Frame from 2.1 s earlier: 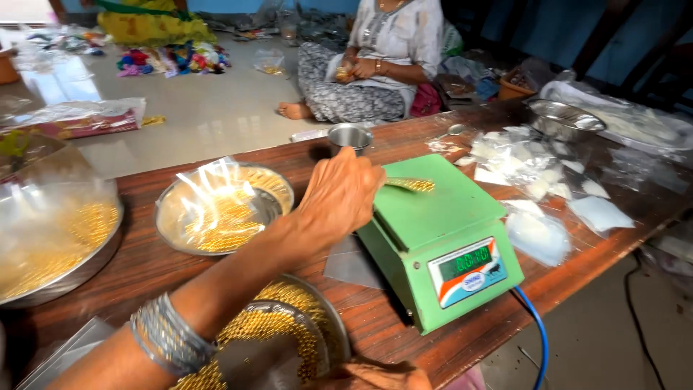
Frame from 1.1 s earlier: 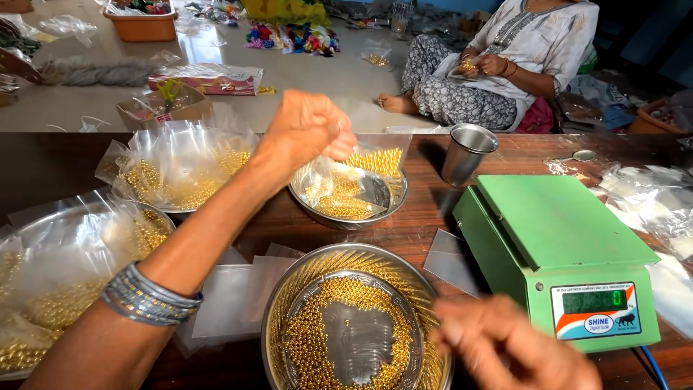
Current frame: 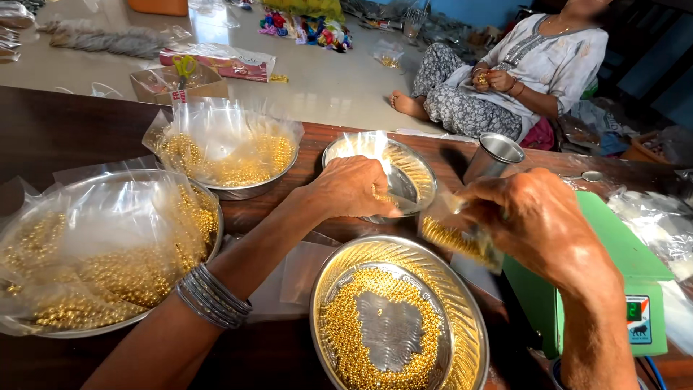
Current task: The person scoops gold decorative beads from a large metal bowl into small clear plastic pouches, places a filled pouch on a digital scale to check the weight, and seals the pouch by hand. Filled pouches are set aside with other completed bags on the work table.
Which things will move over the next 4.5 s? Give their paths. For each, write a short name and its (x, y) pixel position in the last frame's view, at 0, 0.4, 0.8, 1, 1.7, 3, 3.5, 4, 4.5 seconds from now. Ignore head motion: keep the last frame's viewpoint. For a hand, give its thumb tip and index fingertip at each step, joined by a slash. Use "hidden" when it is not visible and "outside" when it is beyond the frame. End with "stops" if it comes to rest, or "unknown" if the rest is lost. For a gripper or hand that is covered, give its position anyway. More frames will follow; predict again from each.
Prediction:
clear pouch filled with gold beads: (459, 232) (435, 191) (378, 192) (370, 187) (371, 189) stops
small clear plastic pouch: hidden hidden hidden hidden hidden (464, 235) (420, 234) (303, 259) (300, 267)
empty clear plastic pouch: hidden hidden hidden hidden hidden (482, 227) (491, 240) (447, 276) (375, 322)
left hand: (389, 215)/(362, 205) (380, 170)/(373, 169) (371, 167)/(373, 171) (378, 170)/(368, 173) (367, 166)/(351, 155) (431, 235)/(431, 226) (432, 214)/(427, 207) (286, 253)/(289, 245) (293, 292)/(286, 282)
right hand: (468, 215)/(463, 199) (466, 184)/(455, 176) (404, 187)/(394, 179) (397, 199)/(418, 176) (409, 195)/(421, 174) (490, 256)/(492, 242) (528, 245)/(531, 232) (501, 288)/(468, 284) (386, 333)/(392, 317)

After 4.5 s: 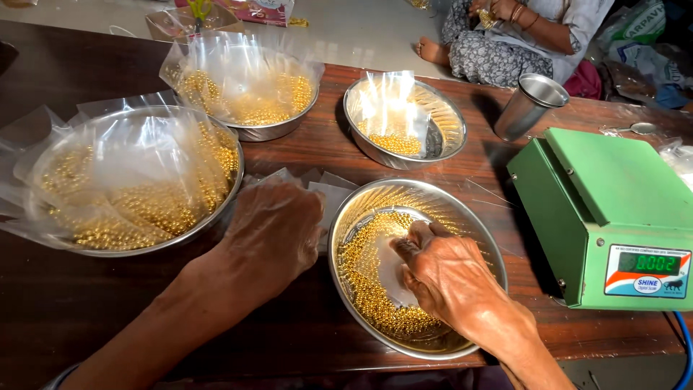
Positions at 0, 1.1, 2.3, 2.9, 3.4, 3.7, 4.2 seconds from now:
small clear plastic pouch: (323, 206) (406, 241) (406, 250) (414, 265) (399, 218) (390, 189) (381, 162)
empty clear plastic pouch: (398, 265) (411, 278) stops
left hand: (316, 231)/(308, 220) (396, 226)/(398, 224) (406, 239)/(384, 240) (407, 268)/(416, 230) (407, 259)/(415, 222) (424, 251)/(426, 207) (364, 180)/(363, 147)
right hand: (409, 278)/(416, 263) (481, 226)/(477, 208) (425, 283)/(423, 248) (442, 304)/(426, 266) (445, 289)/(438, 252) (429, 285)/(428, 232) (429, 314)/(432, 266)

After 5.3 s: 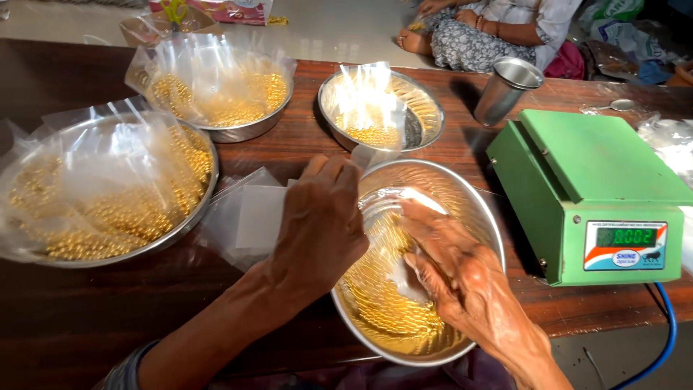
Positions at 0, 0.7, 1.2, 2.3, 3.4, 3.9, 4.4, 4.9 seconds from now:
small clear plastic pouch: (366, 160) (372, 159) (356, 154) (350, 152) (350, 154) (343, 145) (409, 226) (411, 235)
empty clear plastic pouch: (409, 276) (429, 329) (423, 311) (474, 205) (478, 196) stops
left hand: (351, 214)/(356, 186) (364, 213)/(356, 197) (345, 210)/(344, 188) (342, 221)/(342, 196) (358, 207)/(348, 191) (365, 168)/(343, 184) (385, 265)/(370, 273) (400, 244)/(395, 233)
right hand: (420, 261)/(402, 222) (445, 299)/(447, 243) (439, 305)/(427, 257) (483, 237)/(487, 216) (377, 315)/(365, 302) (411, 276)/(399, 270) (465, 278)/(453, 273) (450, 234)/(434, 219)

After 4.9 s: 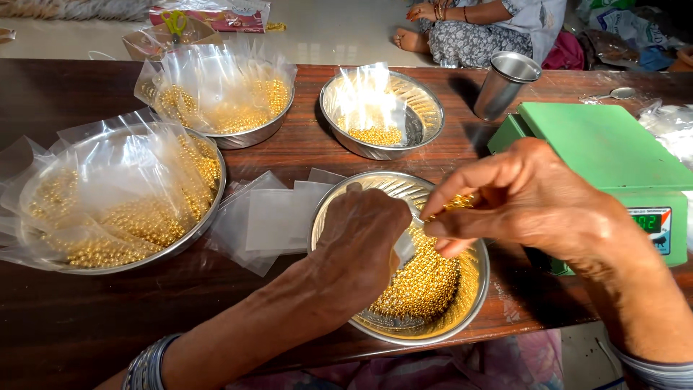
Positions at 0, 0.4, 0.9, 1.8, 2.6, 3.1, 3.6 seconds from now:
small clear plastic pouch: (405, 236) (389, 257) (391, 243) (385, 230) (387, 225) (390, 243) (396, 240)
left hand: (395, 245)/(390, 234) (405, 263)/(379, 235) (373, 236)/(374, 219) (356, 224)/(362, 214) (368, 238)/(358, 220) (375, 247)/(372, 227) (374, 250)/(381, 221)
right hand: (442, 233)/(427, 220) (404, 233)/(390, 219) (448, 214)/(435, 214) (421, 276)/(427, 248) (449, 239)/(421, 268) (412, 238)/(391, 211) (427, 230)/(420, 210)

